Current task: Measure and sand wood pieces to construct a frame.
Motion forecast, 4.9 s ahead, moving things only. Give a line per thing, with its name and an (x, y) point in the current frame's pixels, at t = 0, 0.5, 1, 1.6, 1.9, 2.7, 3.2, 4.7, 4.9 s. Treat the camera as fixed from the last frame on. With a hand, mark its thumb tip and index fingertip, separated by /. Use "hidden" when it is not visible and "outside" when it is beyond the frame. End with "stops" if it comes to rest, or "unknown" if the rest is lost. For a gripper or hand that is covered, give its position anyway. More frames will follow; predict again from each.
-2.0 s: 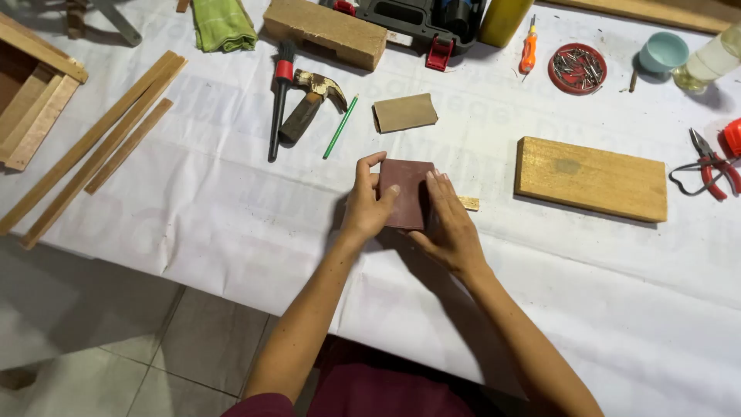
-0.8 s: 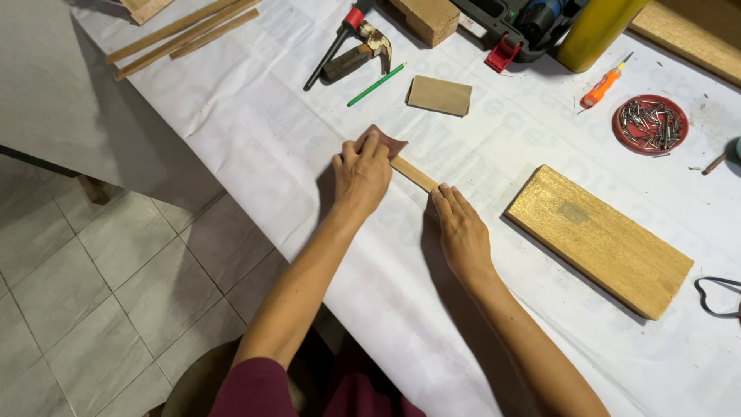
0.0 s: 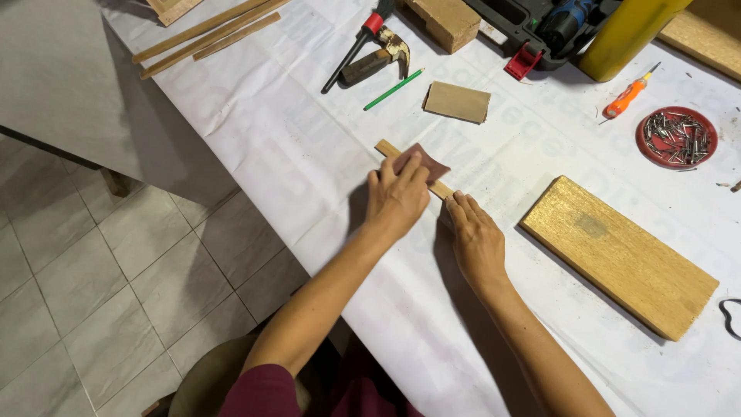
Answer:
maroon sandpaper block: (419, 168) (381, 143) (420, 174) (378, 144) (422, 171) (435, 179) (372, 150) (421, 177) (377, 160)
short wood strip: (426, 176) (423, 175) (420, 175) (417, 177) (416, 175) (417, 174) (414, 176) (406, 172) (413, 177)
left hand: (424, 188)/(422, 172) (385, 165)/(386, 147) (425, 201)/(427, 178) (383, 158)/(382, 144) (422, 194)/(427, 169) (433, 201)/(438, 179) (377, 169)/(378, 151) (424, 196)/(423, 182) (384, 179)/(381, 167)
right hand: (467, 220)/(452, 198) (463, 216)/(452, 197) (460, 217)/(451, 198) (448, 206)/(457, 191) (449, 204)/(449, 191) (450, 204)/(451, 191) (449, 199)/(448, 192) (447, 212)/(443, 189) (452, 211)/(441, 189)

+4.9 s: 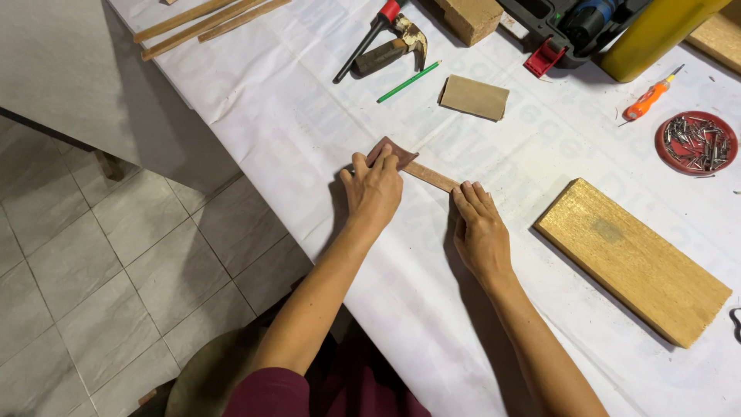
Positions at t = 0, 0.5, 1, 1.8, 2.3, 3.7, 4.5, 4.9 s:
maroon sandpaper block: (390, 156) (447, 184) (383, 156) (383, 156) (415, 167) (399, 165) (390, 193) (328, 128)
short wood strip: (426, 175) (420, 172) (421, 175) (421, 176) (427, 177) (422, 186) (400, 186) (333, 110)
left hand: (396, 176)/(393, 163) (449, 206)/(447, 192) (387, 171)/(384, 163) (385, 171)/(382, 163) (417, 187)/(414, 174) (399, 179)/(390, 155) (385, 217)/(387, 169) (329, 153)/(323, 104)
right hand: (464, 211)/(455, 188) (459, 218)/(455, 194) (466, 212)/(454, 189) (466, 212)/(455, 191) (461, 208)/(455, 191) (460, 207)/(457, 191) (442, 203)/(419, 180) (380, 131)/(352, 111)

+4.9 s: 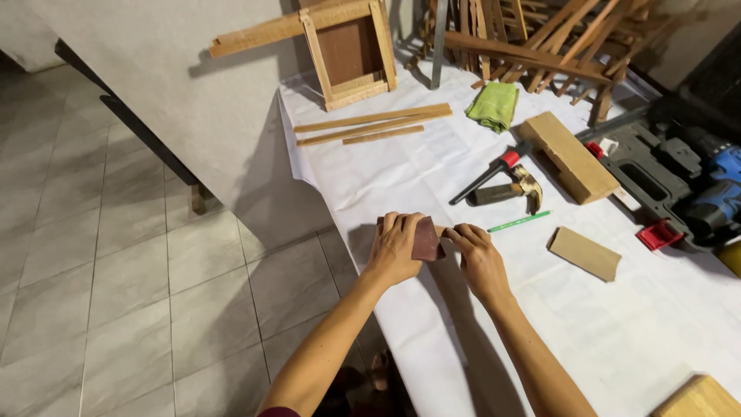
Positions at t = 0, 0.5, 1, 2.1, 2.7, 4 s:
maroon sandpaper block: (419, 237) (374, 140) (365, 120) (449, 143) (566, 211) (548, 233)
short wood strip: (440, 231) (388, 134) (374, 111) (367, 125) stops
left hand: (413, 259)/(421, 216) (377, 167)/(372, 126) (371, 145)/(359, 107) (442, 168)/(448, 135) (541, 236)/(569, 208) (405, 136)/(407, 125)
right hand: (468, 252)/(448, 230) (415, 150)/(393, 130) (395, 129)/(379, 107) (453, 175)/(458, 139) (561, 242)/(572, 213) (412, 135)/(408, 110)

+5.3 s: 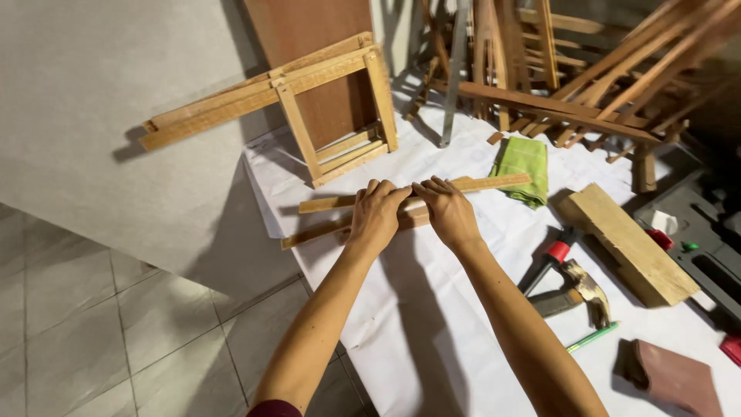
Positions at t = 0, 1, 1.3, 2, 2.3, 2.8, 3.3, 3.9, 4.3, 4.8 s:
long wood strip: (415, 192) outside outside outside outside outside outside outside stops
green pencil: (592, 337) (592, 337) (592, 337) (592, 337) (592, 337) (592, 337) (592, 337) (576, 339) (567, 340) outside
left hand: (390, 205)/(409, 188) outside outside outside outside outside outside (536, 329)/(547, 315) (546, 331)/(553, 323) outside
right hand: (429, 199)/(414, 184) outside outside outside outside outside outside (561, 336)/(556, 317) (574, 344)/(573, 321) outside

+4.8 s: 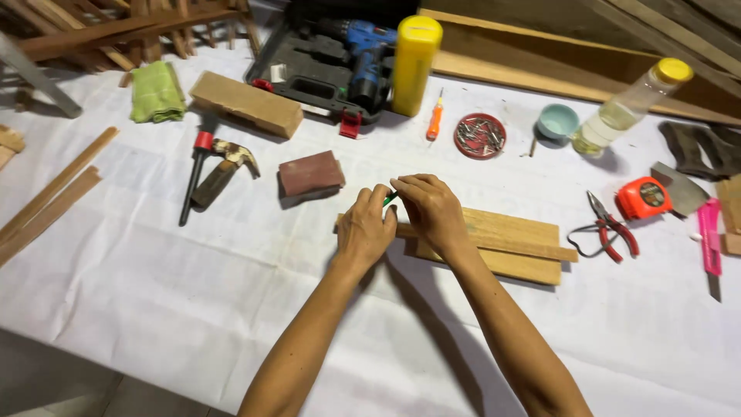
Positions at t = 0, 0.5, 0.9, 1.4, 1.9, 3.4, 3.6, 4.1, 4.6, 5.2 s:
green pencil: (388, 199) (564, 230) (667, 211) (672, 206) (622, 214) (478, 263) (471, 260) (510, 255) (517, 228) (519, 224)
orange tape measure: (643, 198) (643, 198) (643, 198) (653, 206) (643, 231) (492, 279) (484, 273) (522, 275) (521, 248) (518, 248)
left hand: (391, 210)/(385, 195) (564, 234)/(555, 230) (661, 226)/(658, 198) (660, 228)/(669, 191) (665, 228)/(649, 223) (508, 290)/(500, 272) (506, 275)/(502, 275) (548, 307)/(534, 267) (543, 271)/(533, 241) (530, 260)/(533, 231)
right hand: (403, 199)/(392, 182) (610, 238)/(621, 213) (695, 226)/(712, 204) (679, 223)/(685, 207) (709, 249)/outside (542, 290)/(529, 294) (561, 288)/(546, 291) (561, 280)/(553, 272) (573, 257)/(570, 256) (571, 256)/(567, 253)

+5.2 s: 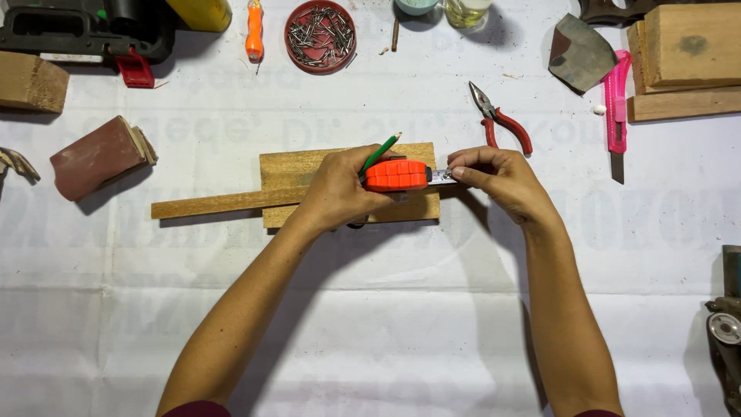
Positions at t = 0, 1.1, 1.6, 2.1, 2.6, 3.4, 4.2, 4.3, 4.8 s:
long wood strip: (303, 196) (305, 195) (309, 195) (309, 196) (316, 188) stops
green pencil: (375, 158) (338, 166) (313, 169) (298, 174) (303, 171) (272, 170) (265, 171) (263, 170) (257, 171)
orange tape measure: (397, 175) (360, 185) (336, 189) (323, 192) (322, 189) (295, 187) (290, 187) (288, 187) (279, 187)
left hand: (396, 203)/(397, 161) (366, 207)/(360, 169) (342, 212)/(339, 173) (326, 215)/(323, 177) (326, 207)/(324, 180) (293, 208)/(299, 172) (293, 209)/(292, 175) (290, 210)/(292, 174) (277, 211)/(278, 175)
right hand: (456, 173)/(453, 169) (447, 177)/(447, 168) (449, 175)/(447, 168) (449, 174)/(444, 167) (396, 206)/(383, 167) (350, 223)/(352, 177) (346, 222)/(355, 177) (347, 219)/(353, 178) (323, 225)/(321, 181)

